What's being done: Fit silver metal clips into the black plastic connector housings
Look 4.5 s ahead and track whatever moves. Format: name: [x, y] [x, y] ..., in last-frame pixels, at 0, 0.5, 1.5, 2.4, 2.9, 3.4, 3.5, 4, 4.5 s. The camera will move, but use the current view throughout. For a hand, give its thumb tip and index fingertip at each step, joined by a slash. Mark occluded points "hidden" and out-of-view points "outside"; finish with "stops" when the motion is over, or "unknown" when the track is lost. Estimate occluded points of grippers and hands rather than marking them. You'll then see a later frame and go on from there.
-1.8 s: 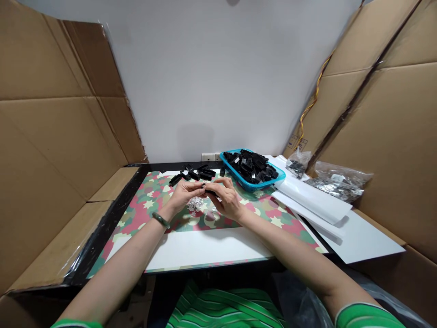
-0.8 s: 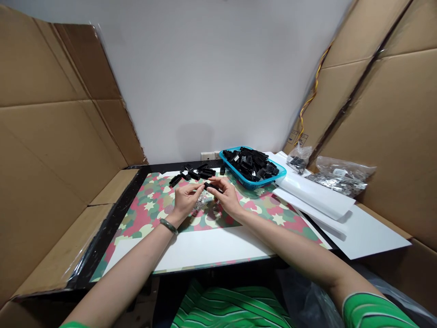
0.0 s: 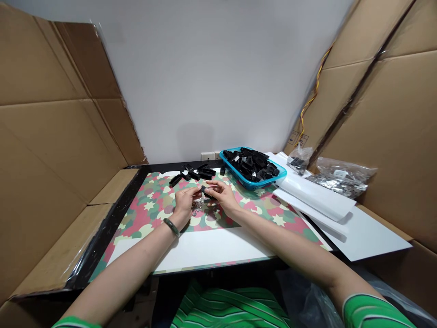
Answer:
black plastic connector housing: [207, 191] [208, 193] [209, 191] [190, 183] stops
left hand: [201, 186]/[200, 190] [203, 184]/[201, 188] [203, 183]/[202, 184] [199, 184]/[198, 177] stops
right hand: [205, 190]/[206, 183] [206, 188]/[206, 184] [207, 188]/[206, 185] [202, 194]/[202, 195] [198, 200]/[197, 202] [199, 200]/[199, 202] [198, 200]/[199, 203] [199, 199]/[198, 203] [205, 190]/[204, 193]

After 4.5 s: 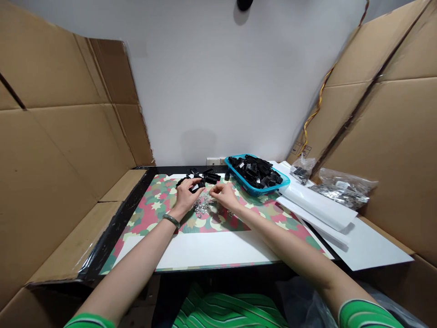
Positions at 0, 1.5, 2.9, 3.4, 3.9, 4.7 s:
black plastic connector housing: [197, 186] [211, 189] [214, 192] [214, 193] [214, 193] [216, 189]
right hand: [211, 193]/[210, 196] [213, 184]/[211, 188] [209, 194]/[206, 186] [210, 194]/[206, 189] [210, 193]/[206, 185] [215, 184]/[222, 191]

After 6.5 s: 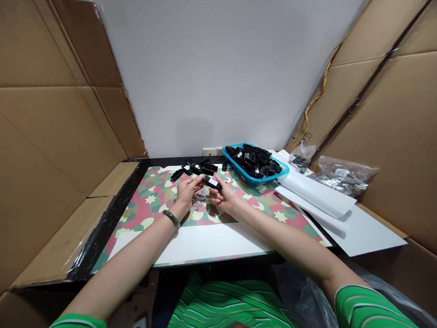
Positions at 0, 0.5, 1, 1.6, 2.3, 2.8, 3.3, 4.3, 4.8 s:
black plastic connector housing: [212, 182] [211, 184] [247, 154] hidden hidden hidden hidden hidden hidden
black plastic connector housing: [208, 171] [208, 171] [208, 171] [210, 170] [220, 181] [217, 188] [221, 187] [207, 179] [210, 181]
small silver metal clip: hidden hidden hidden hidden hidden hidden hidden [216, 192] [212, 177]
left hand: [205, 175]/[203, 179] [205, 175]/[203, 179] [203, 174]/[202, 175] [213, 173]/[216, 168] [216, 179]/[213, 172] [210, 186]/[211, 180] [212, 187]/[220, 182] [204, 183]/[207, 177] [207, 184]/[210, 178]
right hand: [215, 173]/[212, 182] [215, 174]/[208, 185] [244, 151]/[244, 148] [236, 168]/[232, 170] [219, 186]/[214, 176] [222, 192]/[214, 187] [219, 191]/[223, 198] [216, 191]/[217, 193] [211, 176]/[212, 180]

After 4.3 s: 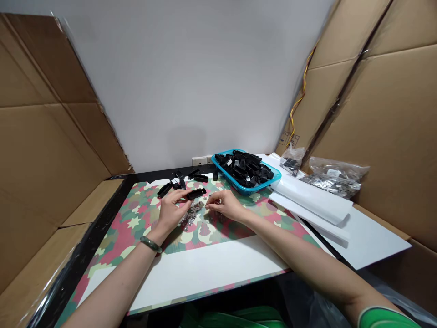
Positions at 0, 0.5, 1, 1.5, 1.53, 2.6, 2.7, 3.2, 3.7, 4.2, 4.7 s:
small silver metal clip: [206, 207] [198, 192] hidden hidden hidden hidden hidden hidden hidden hidden hidden
right hand: [205, 206]/[206, 208] [197, 191]/[198, 195] [204, 191]/[204, 194] [198, 195]/[199, 195] [198, 195]/[199, 196] [196, 194]/[197, 199] [195, 195]/[196, 199] [196, 194]/[197, 196] [194, 196]/[195, 197] [194, 197]/[195, 199] [203, 186]/[205, 184]

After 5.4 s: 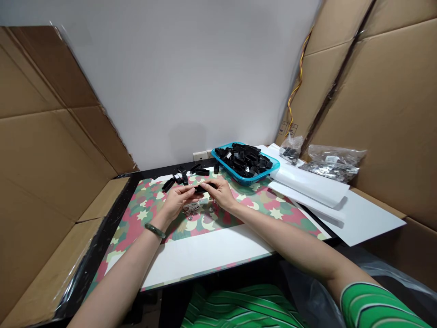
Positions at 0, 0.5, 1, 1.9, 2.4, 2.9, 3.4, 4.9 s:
black plastic connector housing: [206, 187] [202, 184] [202, 189] [202, 192] [202, 189] [203, 185] [198, 189] [185, 188]
right hand: [200, 183]/[200, 189] [204, 178]/[203, 187] [199, 192]/[199, 186] [198, 194]/[194, 190] [197, 190]/[196, 183] [198, 186]/[199, 180] [198, 186]/[198, 184] [199, 196]/[194, 189]

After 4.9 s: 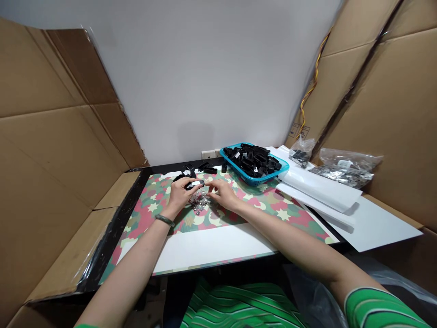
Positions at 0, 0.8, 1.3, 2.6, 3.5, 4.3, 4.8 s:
black plastic connector housing: [195, 184] [193, 183] [201, 187] [204, 188] [212, 191] stops
left hand: [201, 184]/[200, 181] [203, 183]/[201, 176] [207, 191]/[206, 184] stops
right hand: [207, 193]/[203, 186] [203, 191]/[206, 194] [209, 185]/[212, 182] [207, 187]/[208, 184] [206, 191]/[201, 186] stops

